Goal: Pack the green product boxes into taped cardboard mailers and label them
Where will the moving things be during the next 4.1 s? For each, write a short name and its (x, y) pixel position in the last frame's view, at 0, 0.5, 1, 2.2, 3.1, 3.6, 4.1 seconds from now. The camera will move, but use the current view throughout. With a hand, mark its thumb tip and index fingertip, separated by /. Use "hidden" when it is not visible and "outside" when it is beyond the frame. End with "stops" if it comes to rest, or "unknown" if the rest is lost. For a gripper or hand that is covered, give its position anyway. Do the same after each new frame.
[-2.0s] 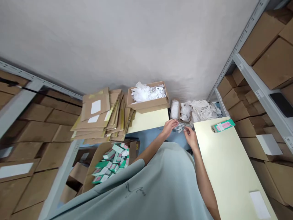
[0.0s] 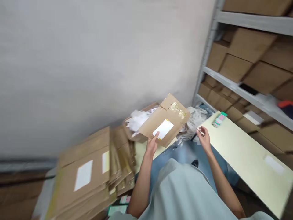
small brown cardboard mailer box: (165, 121) (241, 137) (252, 138) (259, 138) (257, 138) (253, 139) (250, 140)
left hand: (160, 132)/(157, 129) (229, 133)/(225, 129) (242, 131)/(240, 125) (244, 137)/(243, 135) (243, 131)/(243, 131) (240, 131)/(236, 127) (243, 133)/(235, 131)
right hand: (196, 132)/(199, 128) (261, 153)/(260, 152) (260, 155)/(262, 154) (272, 140)/(270, 143) (265, 148)/(264, 148) (265, 149)/(267, 153) (263, 147)/(257, 147)

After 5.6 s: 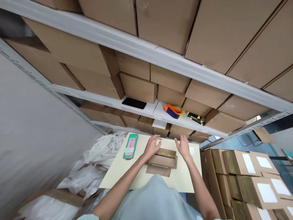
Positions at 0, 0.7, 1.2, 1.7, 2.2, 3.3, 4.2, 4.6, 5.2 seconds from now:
orange and blue tape dispenser: (174, 111) (172, 111) (166, 149) (165, 158) (166, 164) (175, 173) (168, 158) stops
left hand: (159, 142)/(162, 141) (165, 129)/(166, 130) (161, 161)/(159, 156) (154, 157)/(154, 150) (161, 156)/(159, 157) unknown
right hand: (176, 139)/(179, 133) (173, 118)/(174, 114) (160, 157)/(161, 153) (158, 167)/(159, 163) (163, 178)/(165, 172) (175, 185)/(175, 180) (164, 160)/(172, 162) (162, 159)/(171, 161) (164, 162)/(173, 163)

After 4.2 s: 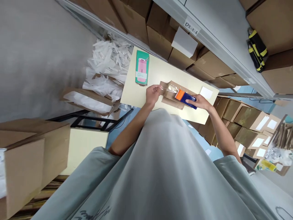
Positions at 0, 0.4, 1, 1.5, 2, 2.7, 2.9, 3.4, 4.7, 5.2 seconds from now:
small brown cardboard mailer box: (172, 94) (173, 94) (178, 97) (182, 97) (181, 96) (180, 98) (187, 103) (180, 106) (180, 99) (182, 94)
orange and blue tape dispenser: (186, 98) (185, 98) (187, 99) (210, 108) (205, 106) (204, 106) (217, 88) (230, 21) (234, 29) (234, 29)
left hand: (161, 87)/(162, 87) (168, 87)/(167, 88) (177, 104)/(178, 82) (180, 102)/(176, 84) (178, 103)/(176, 83) (174, 105)/(173, 85) (192, 101)/(199, 79) (218, 84)/(226, 49) (167, 91)/(165, 94) (160, 100)/(164, 97)
right hand: (185, 101)/(191, 104) (183, 99)/(190, 103) (183, 101)/(189, 104) (207, 110)/(209, 112) (198, 107)/(204, 106) (202, 105)/(203, 108) (216, 91)/(215, 90) (227, 36)/(231, 26) (189, 98)/(187, 96) (188, 105)/(188, 104)

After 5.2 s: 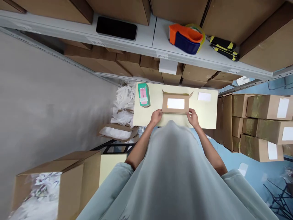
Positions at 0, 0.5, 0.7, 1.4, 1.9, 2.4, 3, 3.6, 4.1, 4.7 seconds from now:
small brown cardboard mailer box: (176, 103) (176, 104) (177, 101) (176, 107) (177, 111) (179, 109) (121, 168) outside (91, 204) (87, 213)
left hand: (161, 114)/(164, 111) (164, 101)/(164, 98) (162, 105)/(160, 103) (171, 109)/(166, 103) (167, 119)/(169, 116) (166, 116)/(169, 116) (131, 162)/(135, 159) (108, 203)/(111, 196) (111, 187)/(115, 185) (107, 191)/(106, 187)
right hand: (186, 111)/(187, 111) (188, 102)/(188, 103) (191, 107)/(189, 108) (185, 104)/(181, 102) (188, 103)/(183, 103) (188, 103)/(183, 102) (140, 135)/(137, 136) (89, 182)/(94, 181) (112, 184)/(112, 181) (107, 191)/(107, 187)

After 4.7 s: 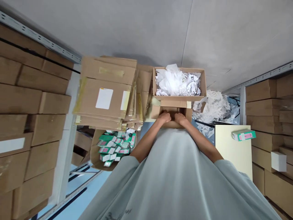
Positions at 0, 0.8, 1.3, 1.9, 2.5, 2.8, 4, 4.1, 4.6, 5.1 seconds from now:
white packing wrap sheet: (172, 79) (172, 79) (170, 79) (173, 82) (173, 111) (175, 111) (175, 112) (173, 111) (173, 112) (171, 114)
left hand: (172, 116)/(173, 113) (153, 110)/(155, 107) (165, 89)/(168, 85) (172, 91)/(173, 81) (170, 105)/(171, 100) (174, 118)/(173, 105) (167, 111)/(170, 111) (166, 112)/(169, 112) (167, 113)/(170, 110) (156, 114)/(156, 114)
right hand: (173, 117)/(173, 115) (191, 112)/(189, 110) (169, 78)/(173, 68) (175, 93)/(174, 93) (181, 108)/(177, 104) (178, 109)/(178, 108) (177, 114)/(175, 112) (176, 114)/(174, 114) (178, 113)/(176, 110) (189, 118)/(188, 119)

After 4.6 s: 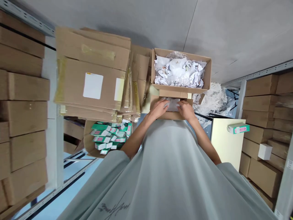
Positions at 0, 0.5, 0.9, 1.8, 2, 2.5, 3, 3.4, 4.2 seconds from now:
small brown cardboard mailer box: (173, 106) (171, 108) (199, 130) (232, 160) (231, 158) (226, 154) stops
white packing wrap sheet: (173, 105) (171, 107) (194, 126) (229, 158) (231, 157) (230, 156) (230, 156) hidden hidden
green and pink product box: (239, 128) (239, 128) (239, 128) (239, 128) (239, 128) (237, 129) (256, 139) (256, 173) (228, 155)
left hand: (167, 106)/(170, 103) (154, 107)/(154, 106) (181, 117)/(181, 116) (227, 145)/(226, 144) (228, 145)/(228, 143) (227, 134)/(230, 123) (245, 141)/(249, 133) (242, 158)/(249, 160) (223, 147)/(223, 148)
right hand: (179, 107)/(176, 104) (189, 113)/(188, 113) (204, 141)/(202, 142) (231, 172)/(226, 171) (232, 171)/(227, 170) (236, 178)/(229, 175) (247, 183)/(240, 179) (248, 180)/(260, 178) (225, 157)/(223, 155)

